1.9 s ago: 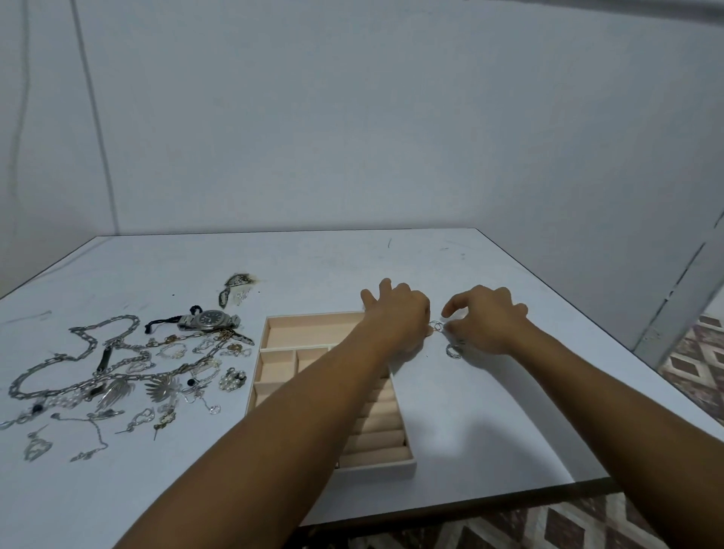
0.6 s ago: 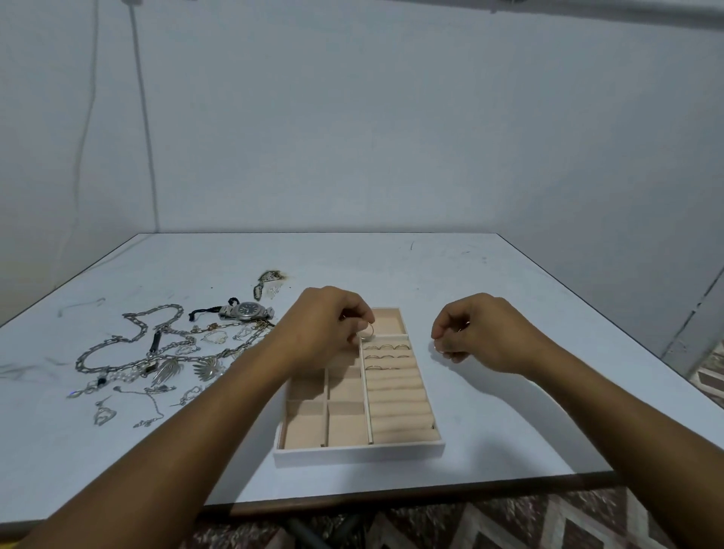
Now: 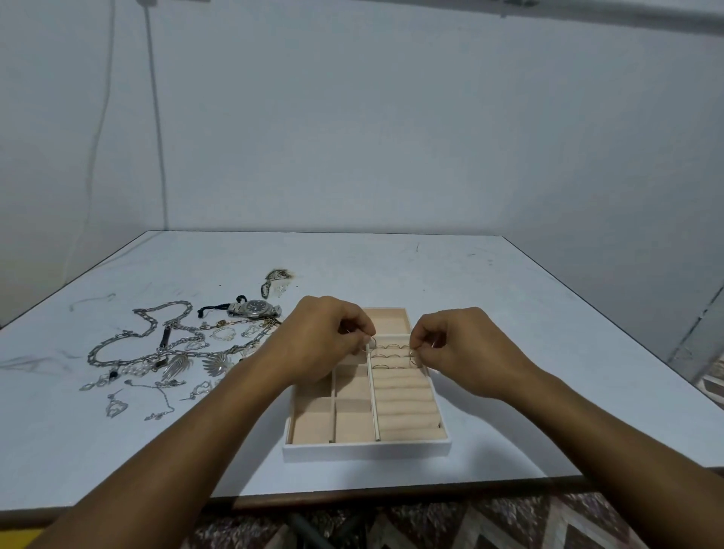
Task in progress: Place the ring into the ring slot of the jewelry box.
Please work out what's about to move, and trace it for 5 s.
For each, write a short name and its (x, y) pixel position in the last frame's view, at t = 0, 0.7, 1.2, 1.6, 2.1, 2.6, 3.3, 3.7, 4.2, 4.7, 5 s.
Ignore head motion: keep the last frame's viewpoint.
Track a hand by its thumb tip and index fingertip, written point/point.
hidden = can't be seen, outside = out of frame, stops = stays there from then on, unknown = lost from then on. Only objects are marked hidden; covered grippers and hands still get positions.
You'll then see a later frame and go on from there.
thin silver ring: (371, 343) (376, 350) (376, 351) (377, 356) (378, 360) (379, 367) (381, 377) (382, 377) hidden hidden hidden
thin silver ring: hidden hidden hidden hidden hidden hidden hidden hidden (465, 326) (460, 319) (456, 315)
left hand: (367, 333)/(376, 337) (374, 338)/(382, 339) (377, 342)/(384, 343) (381, 346)/(386, 349) (379, 349)/(386, 351) (384, 359)/(386, 358) (369, 366)/(394, 367) (369, 363)/(394, 366) (454, 318)/(457, 318) (467, 331)/(458, 323) (459, 326)/(466, 327)
right hand: (422, 350)/(414, 354) (410, 355)/(404, 359) (415, 356)/(405, 360) (416, 358)/(400, 360) (419, 357)/(402, 364) (418, 353)/(403, 351) (442, 348)/(429, 351) (465, 336)/(451, 339) (519, 319)/(505, 319) (495, 317)/(494, 319) (481, 321)/(486, 325)

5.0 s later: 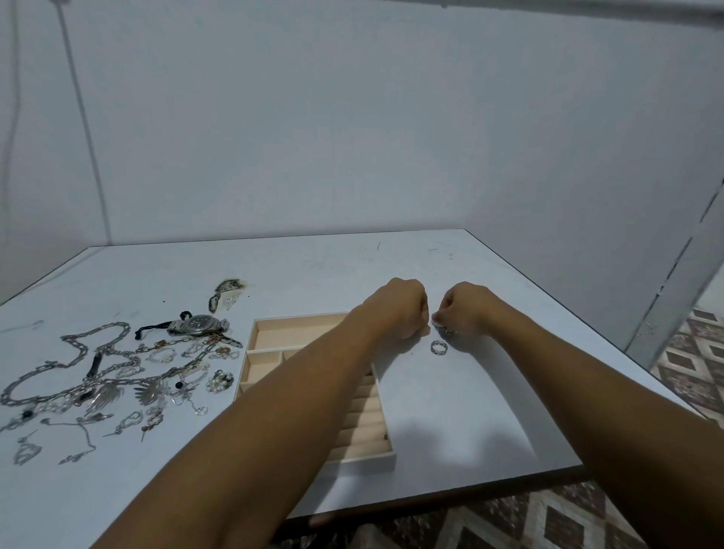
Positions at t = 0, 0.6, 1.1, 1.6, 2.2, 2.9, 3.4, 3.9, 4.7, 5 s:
thin silver ring: (407, 316) (400, 307) (349, 321) (326, 347) (337, 358) (346, 380) (348, 385) stops
thin silver ring: (434, 321) (425, 316) (418, 311) (371, 356) (373, 355) (378, 367) (381, 369) (366, 373) (365, 380) (366, 383)
left hand: (414, 326)/(420, 327) (390, 297)/(400, 302) (349, 312)/(347, 317) (327, 333)/(328, 339) (337, 346)/(341, 347) (349, 370)/(351, 370) (349, 377)/(359, 374) (332, 364)/(358, 363) (324, 358)/(341, 351) (325, 357)/(342, 351)
right hand: (437, 318)/(444, 322) (440, 322)/(442, 324) (421, 309)/(416, 311) (370, 352)/(377, 354) (379, 351)/(380, 355) (379, 359)/(372, 360) (384, 359)/(374, 361) (372, 362)/(363, 367) (368, 369)/(354, 370) (377, 374)/(357, 373)

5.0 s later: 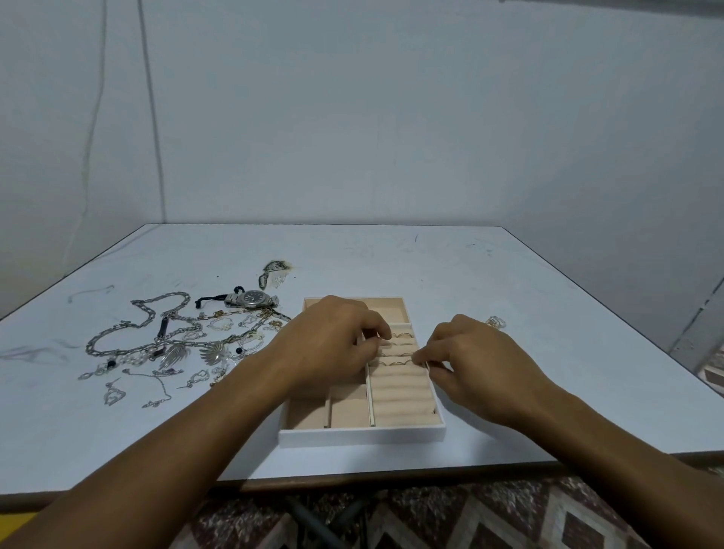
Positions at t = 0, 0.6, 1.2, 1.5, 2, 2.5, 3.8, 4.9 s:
thick silver band ring: (481, 337) (481, 337) (479, 332) (478, 330) (476, 325) (457, 323) (418, 324) (382, 363)
ornate silver ring: (496, 323) (496, 323) (496, 323) (496, 323) (494, 324) (492, 323) (481, 319) (439, 340)
left hand: (379, 334)/(393, 330) (447, 329)/(450, 323) (476, 337)/(480, 338) (474, 332)/(465, 330) (470, 318)/(461, 317) (448, 307)/(449, 313) (417, 315)/(418, 318) (386, 354)/(390, 351)
right hand: (426, 354)/(405, 353) (489, 321)/(474, 313) (504, 326)/(501, 328) (509, 327)/(505, 331) (504, 324)/(508, 331) (502, 313)/(501, 326) (487, 315)/(485, 317) (441, 330)/(435, 339)

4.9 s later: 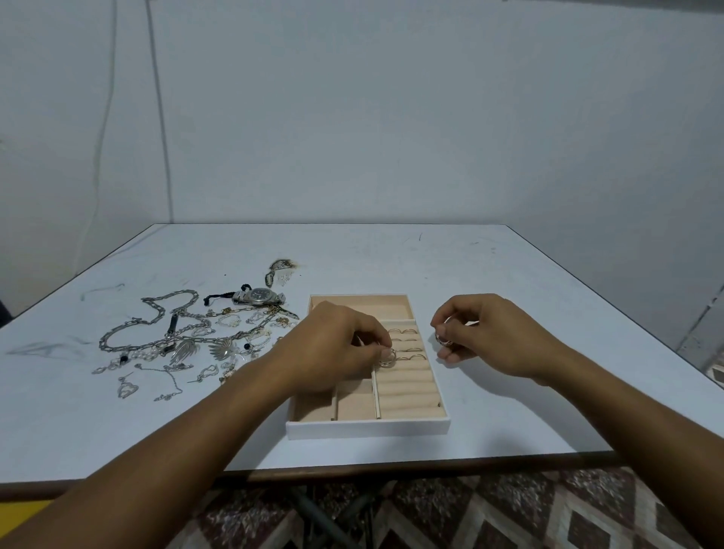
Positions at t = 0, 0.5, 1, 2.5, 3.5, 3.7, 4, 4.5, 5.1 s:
ornate silver ring: (443, 335) (437, 335) (432, 338) (421, 352) (416, 364) stops
left hand: (391, 349)/(395, 346) (396, 357)/(399, 351) (395, 364)/(398, 356) (392, 351)/(398, 342) (377, 338)/(385, 334) (378, 339)/(385, 335) (379, 338)/(386, 334) (391, 331)/(398, 330) (466, 319)/(466, 312)
right hand: (445, 326)/(440, 335) (435, 329)/(438, 331) (436, 336)/(438, 334) (428, 349)/(424, 347) (419, 360)/(413, 363) (425, 360)/(416, 364) (430, 361)/(418, 367) (441, 352)/(422, 351) (500, 337)/(507, 335)

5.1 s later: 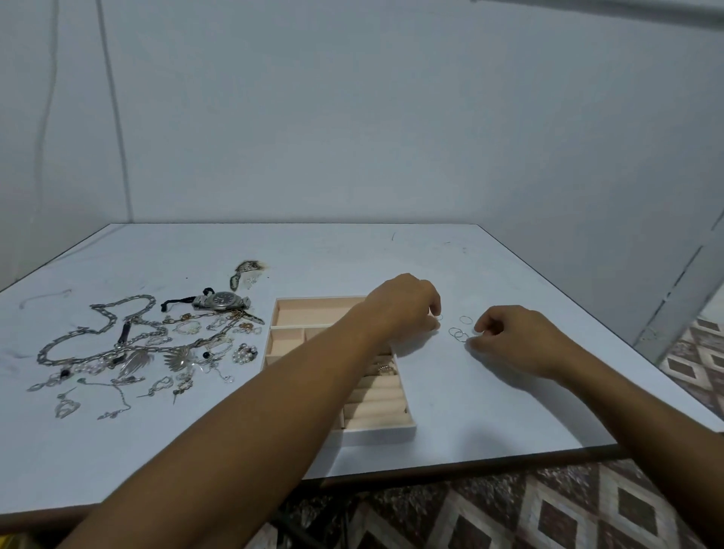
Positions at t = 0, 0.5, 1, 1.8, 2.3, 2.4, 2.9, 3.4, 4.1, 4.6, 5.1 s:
thin silver ring: (456, 332) (457, 332) (457, 333) (350, 346) (355, 380) (357, 382) (356, 385) (356, 387) (356, 387) hidden hidden
thin silver ring: (462, 337) (466, 337) (481, 336) (409, 349) (395, 373) (396, 373) (395, 374) (394, 375) (389, 379) (387, 384) (389, 386)
left hand: (436, 321)/(436, 313) (454, 330)/(458, 325) (447, 331)/(449, 325) (356, 346)/(359, 338) (362, 377)/(360, 370) (363, 380)/(361, 373) (361, 377)/(368, 372) (357, 377)/(363, 376) (338, 375)/(367, 371) (346, 349)/(360, 336) (362, 343)/(379, 317)
right hand: (469, 338)/(476, 335) (466, 332)/(475, 339) (476, 333)/(488, 335) (405, 345)/(415, 344) (392, 365)/(398, 367) (394, 365)/(399, 368) (393, 367)/(398, 371) (391, 368)/(396, 372) (389, 368)/(391, 376) (391, 382)/(379, 384) (404, 388)/(380, 386)

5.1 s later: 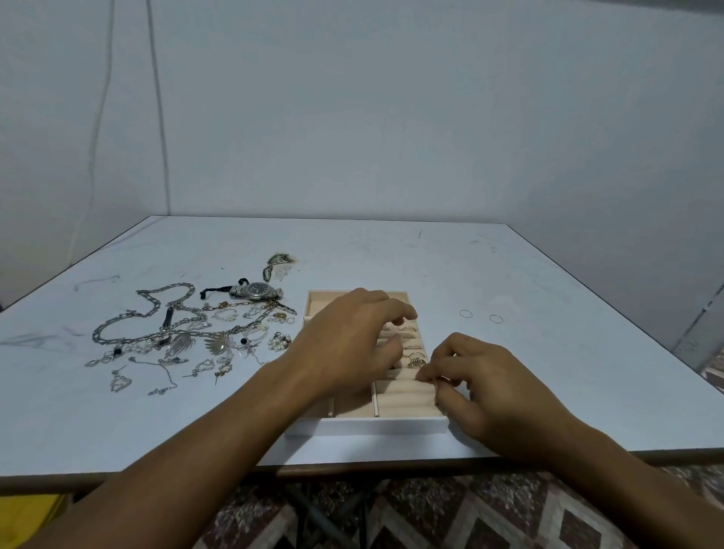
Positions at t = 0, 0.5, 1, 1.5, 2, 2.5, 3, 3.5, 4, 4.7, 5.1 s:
thin silver ring: (466, 314) (466, 314) (461, 314) (456, 315) (451, 315) (370, 354) (387, 384) (387, 389) hidden hidden (387, 392)
thin silver ring: (496, 318) (496, 318) (489, 322) (483, 326) (477, 329) (416, 362) (416, 381) (419, 383) (416, 388) (411, 392) (408, 394)
left hand: (395, 335)/(412, 311) (466, 316)/(457, 303) (467, 312)/(460, 307) (470, 312)/(455, 303) (448, 305)/(448, 305) (367, 342)/(374, 344) (392, 372)/(397, 370) (392, 379)/(397, 380) (391, 389)/(406, 376) (392, 385)/(397, 372) (387, 380)/(392, 362)
right hand: (436, 381)/(412, 379) (503, 333)/(495, 317) (492, 317)/(493, 320) (492, 317)/(501, 325) (480, 328)/(485, 330) (424, 357)/(423, 363) (423, 369)/(422, 373) (425, 372)/(425, 376) (422, 375)/(422, 379) (418, 376)/(417, 382) (423, 382)/(410, 385)

